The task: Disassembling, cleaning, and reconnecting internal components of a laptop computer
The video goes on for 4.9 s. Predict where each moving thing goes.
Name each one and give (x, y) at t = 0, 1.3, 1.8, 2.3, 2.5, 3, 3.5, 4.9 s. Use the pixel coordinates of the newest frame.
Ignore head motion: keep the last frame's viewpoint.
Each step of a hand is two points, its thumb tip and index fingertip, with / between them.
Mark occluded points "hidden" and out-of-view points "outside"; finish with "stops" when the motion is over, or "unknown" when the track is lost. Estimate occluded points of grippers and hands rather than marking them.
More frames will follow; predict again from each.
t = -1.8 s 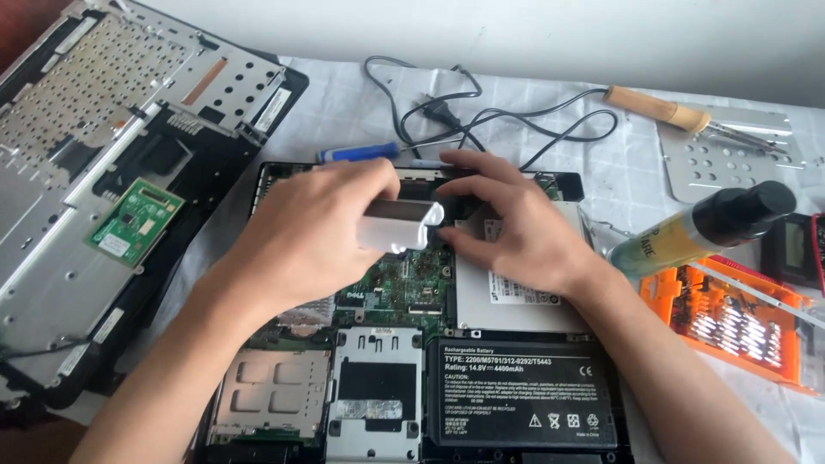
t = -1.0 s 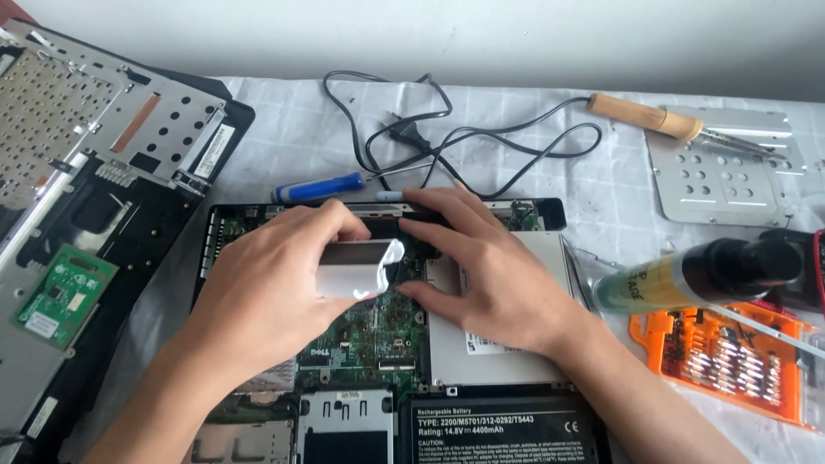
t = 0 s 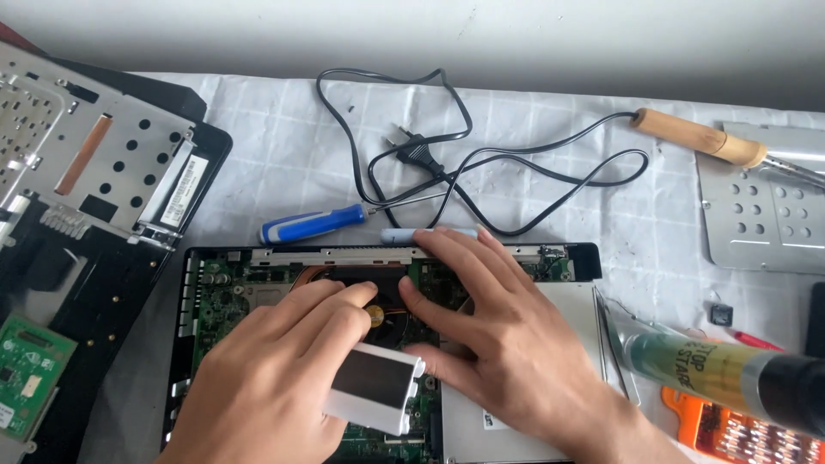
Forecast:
white cleaning brush: (365, 387) (361, 319) (230, 285) (207, 277) (265, 286) (321, 282) (265, 311) (260, 261)
left hand: (327, 381)/(359, 327) (415, 334)/(386, 295) (320, 299)/(305, 287) (290, 280)/(271, 275) (324, 296)/(298, 285) (366, 300)/(337, 279) (332, 323)/(311, 304) (342, 284)/(317, 268)
right hand: (404, 357)/(404, 293) (403, 373)/(405, 317) (401, 375)/(400, 313) (401, 375)/(400, 315) (402, 373)/(400, 316) (404, 374)/(402, 316) (403, 371)/(401, 316) (402, 376)/(395, 318)

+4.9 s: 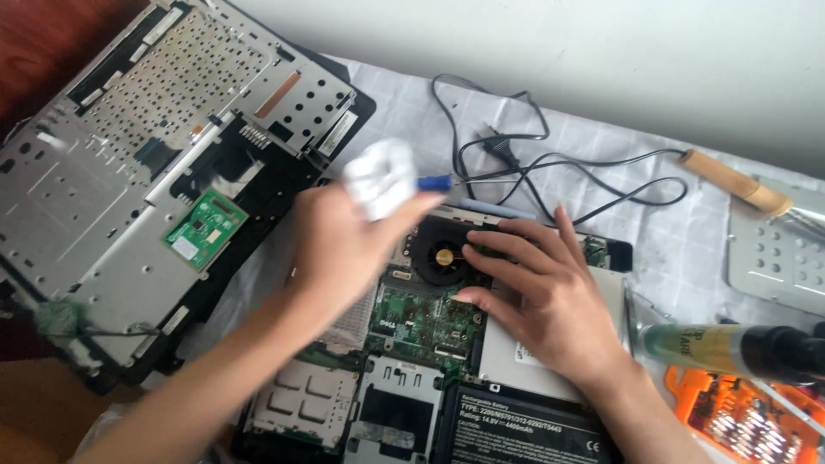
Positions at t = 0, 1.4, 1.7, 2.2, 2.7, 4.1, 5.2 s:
white cleaning brush: (380, 182) (460, 207) (442, 195) (453, 237) (437, 192) (422, 201) (437, 284)
left hand: (439, 212)/(419, 198) (498, 243)/(480, 203) (487, 232)/(467, 212) (491, 258)/(481, 222) (484, 230)/(466, 202) (477, 234)/(456, 223) (478, 328)/(488, 261)
right hand: (463, 306)/(467, 258) (465, 318)/(483, 264) (466, 326)/(484, 269) (483, 326)/(490, 278) (496, 316)/(490, 274) (493, 324)/(484, 256) (504, 308)/(498, 285)

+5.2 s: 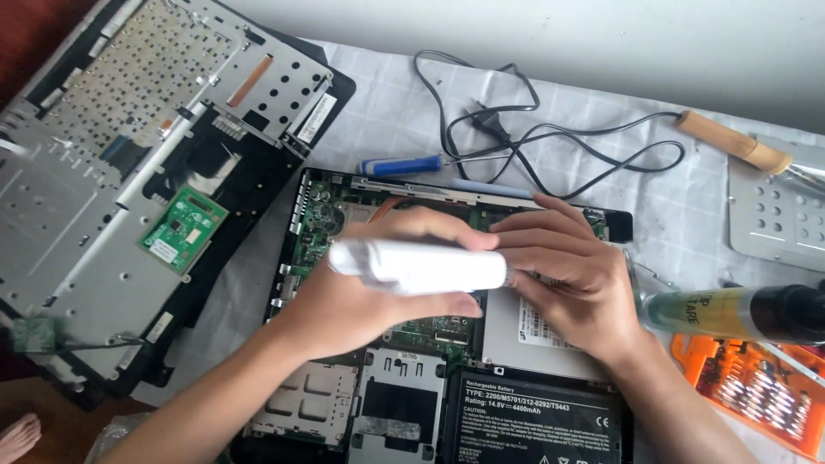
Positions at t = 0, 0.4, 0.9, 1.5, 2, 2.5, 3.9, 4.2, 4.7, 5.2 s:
white cleaning brush: (423, 268) (288, 175) (310, 166) (361, 218) (385, 181) (376, 223) (430, 227) (454, 212) (438, 245) (434, 192)
left hand: (470, 311)/(476, 239) (369, 201)/(346, 131) (373, 191)/(354, 159) (396, 233)/(390, 199) (411, 205)/(406, 180) (397, 232)/(386, 198) (451, 248)/(456, 213) (472, 238)/(482, 195) (468, 268)/(476, 229) (460, 225)/(457, 191)
right hand: (495, 287)/(488, 263) (467, 286)/(474, 218) (470, 278)/(477, 231) (471, 277)/(477, 238) (474, 275)/(478, 239) (472, 274)/(477, 241) (467, 287)/(475, 245) (468, 306)/(481, 255) (468, 320)/(505, 283) (475, 321)/(520, 293)

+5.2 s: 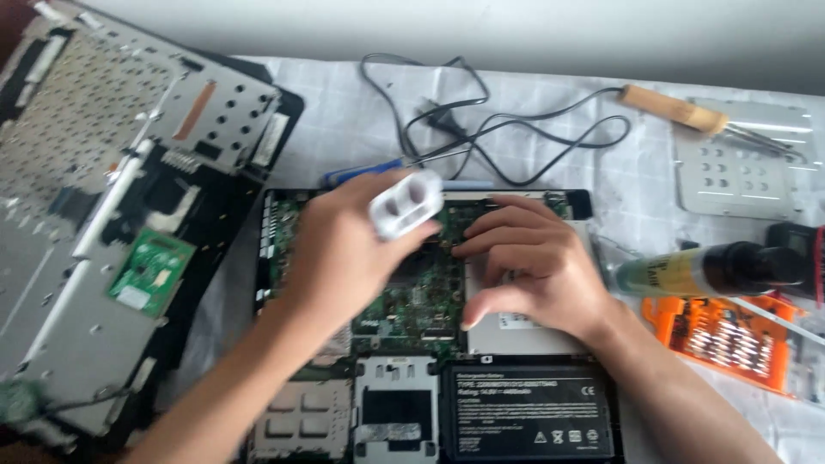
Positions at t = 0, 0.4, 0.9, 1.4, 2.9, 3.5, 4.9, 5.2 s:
white cleaning brush: (405, 208) (235, 242) (167, 280) (275, 209) outside outside (447, 369) (149, 441)
left hand: (434, 235)/(427, 203) (327, 266)/(302, 225) (265, 286)/(226, 250) (316, 210)/(287, 197) (318, 460)/(299, 435) outside (481, 416)/(457, 383) (263, 416)/(216, 395)
right hand: (462, 326)/(501, 292) (471, 325)/(509, 296) (467, 309)/(504, 295) (467, 307)/(509, 294) (460, 272)/(484, 266) (476, 254)/(489, 252) (448, 277)/(464, 268) (451, 266)/(465, 257)

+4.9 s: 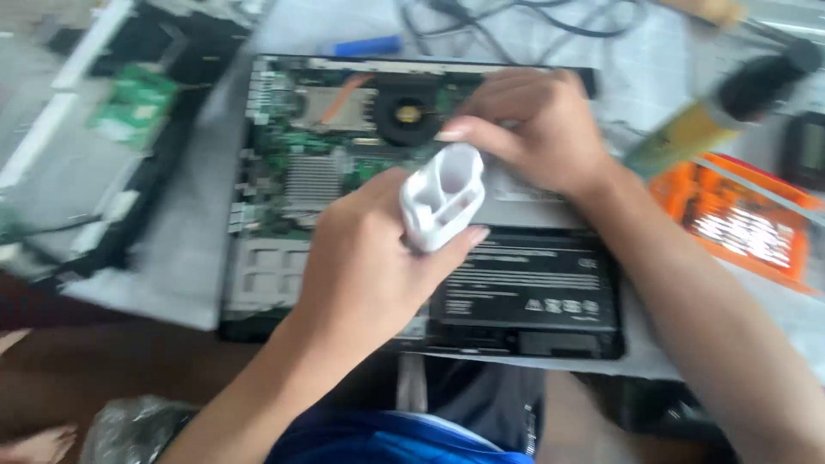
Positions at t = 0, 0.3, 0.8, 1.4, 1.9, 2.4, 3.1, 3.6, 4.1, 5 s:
white cleaning brush: (441, 200) (99, 226) (189, 290) (206, 340) (203, 314) (140, 245) (248, 277) (111, 218) (262, 274) (185, 237)
left hand: (476, 252)/(452, 215) (233, 233)/(181, 196) (264, 275)/(221, 242) (296, 304)/(246, 267) (272, 279)/(208, 252) (267, 255)/(223, 226) (273, 266)/(244, 242) (237, 232)/(212, 232) (307, 267)/(279, 242) (285, 252)/(253, 220)
right hand: (446, 135)/(464, 133) (450, 128)/(465, 124) (451, 121)/(467, 127) (450, 123)/(470, 126) (454, 119)/(477, 129) (456, 118)/(483, 131) (458, 115)/(478, 121) (459, 119)/(478, 121) (459, 118)/(477, 124) (459, 123)/(473, 127)

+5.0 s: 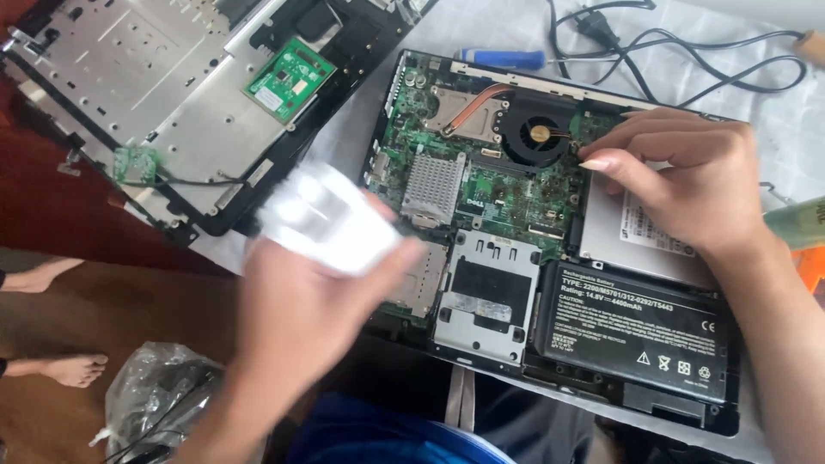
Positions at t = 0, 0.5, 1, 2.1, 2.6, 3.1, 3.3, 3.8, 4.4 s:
white cleaning brush: (330, 223) (418, 206) (365, 212) (375, 212) (398, 257) (188, 256) (252, 257) (330, 230) (535, 314)
left hand: (415, 256)/(390, 219) (435, 245)/(417, 217) (407, 253)/(388, 235) (424, 261)/(405, 232) (448, 310)/(437, 276) (204, 259)/(183, 185) (213, 232)/(257, 205) (413, 283)/(391, 252) (545, 337)/(538, 297)
right hand: (586, 159)/(597, 165) (586, 159)/(599, 166) (584, 161)/(593, 166) (596, 160)/(601, 161) (587, 168)/(596, 166) (585, 173)/(599, 180) (587, 169)/(604, 185) (577, 171)/(601, 185) (574, 178)/(588, 180)

